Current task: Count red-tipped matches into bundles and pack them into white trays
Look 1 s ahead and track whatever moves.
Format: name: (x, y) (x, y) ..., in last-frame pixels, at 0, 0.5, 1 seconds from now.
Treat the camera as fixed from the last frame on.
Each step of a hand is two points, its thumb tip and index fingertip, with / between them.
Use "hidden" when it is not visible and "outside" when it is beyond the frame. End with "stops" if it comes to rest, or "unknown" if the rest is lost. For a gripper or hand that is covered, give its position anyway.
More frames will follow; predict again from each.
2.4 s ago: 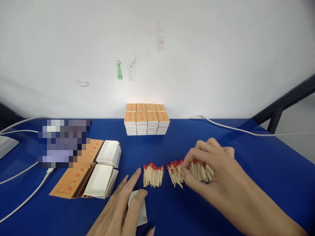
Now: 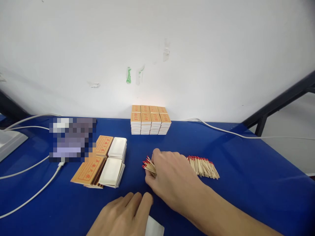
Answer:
bundle of red-tipped matches: (150, 167) (149, 167) (165, 174)
right hand: (154, 167)/(157, 169) (155, 169)/(157, 173) (170, 177)/(178, 181)

